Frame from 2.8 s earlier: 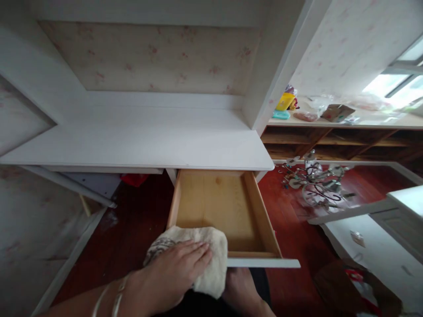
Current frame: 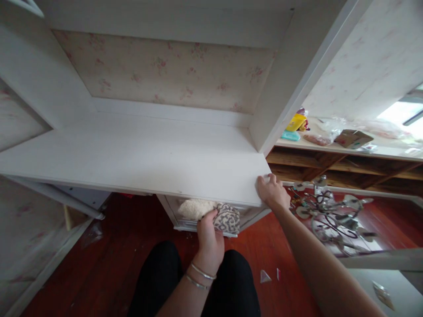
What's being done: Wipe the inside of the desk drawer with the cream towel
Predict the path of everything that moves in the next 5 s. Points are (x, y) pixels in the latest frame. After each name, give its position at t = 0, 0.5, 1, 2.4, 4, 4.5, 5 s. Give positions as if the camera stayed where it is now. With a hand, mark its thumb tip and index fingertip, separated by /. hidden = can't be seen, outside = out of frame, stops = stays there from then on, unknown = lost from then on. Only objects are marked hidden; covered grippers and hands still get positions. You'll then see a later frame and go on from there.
cream towel with dark pattern: (210, 215) (252, 221) hidden hidden (245, 224) (203, 222) (174, 211)
left hand: (215, 211)/(211, 207) (255, 217)/(255, 212) unknown

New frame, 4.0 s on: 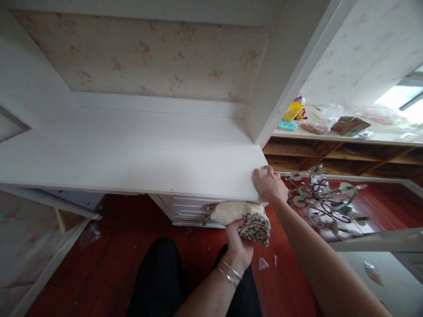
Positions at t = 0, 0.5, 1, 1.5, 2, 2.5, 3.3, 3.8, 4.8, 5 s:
cream towel with dark pattern: (242, 219) (200, 219) (167, 211) (129, 147) (179, 160) stops
left hand: (243, 219)/(247, 216) (204, 218)/(203, 213) (169, 210)/(167, 204) (152, 175)/(148, 156) (177, 177)/(190, 163) (133, 163)/(137, 157) (139, 165)/(141, 161) stops

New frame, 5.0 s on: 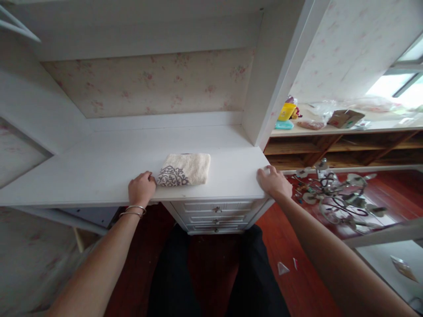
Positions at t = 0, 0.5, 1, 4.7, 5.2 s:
cream towel with dark pattern: (185, 169) (185, 169) (185, 169) (201, 228) (213, 223)
left hand: (152, 177)/(153, 174) (152, 177)/(153, 173) (212, 220)/(217, 213) unknown
right hand: (261, 169)/(267, 168) (261, 169)/(267, 168) (260, 169)/(267, 168) (182, 228)/(181, 219) (198, 223)/(196, 214)

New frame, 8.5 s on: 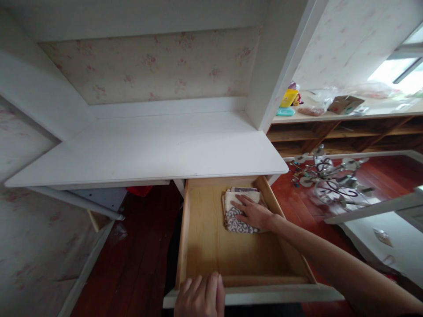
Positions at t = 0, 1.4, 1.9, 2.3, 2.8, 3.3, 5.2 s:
cream towel with dark pattern: hidden (210, 215) (217, 202) (241, 200) (249, 234) (232, 241) (245, 211)

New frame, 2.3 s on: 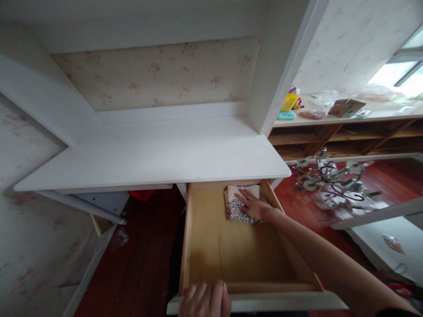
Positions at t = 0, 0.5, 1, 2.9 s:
cream towel with dark pattern: (244, 203) (253, 239) (236, 246) (248, 215)
right hand: (241, 206)/(236, 195) (252, 255)/(240, 229) (230, 268)/(220, 237) (243, 221)/(237, 207)

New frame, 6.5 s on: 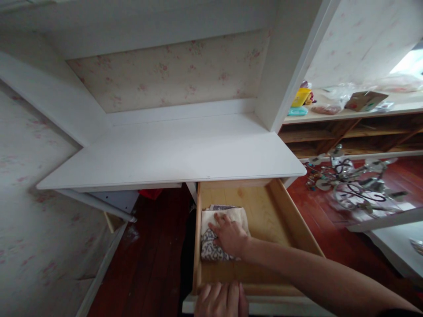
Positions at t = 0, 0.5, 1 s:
cream towel with dark pattern: (223, 232) (223, 203) (228, 204)
right hand: (214, 243)/(209, 224) (217, 229)/(214, 205) (230, 220)/(220, 206)

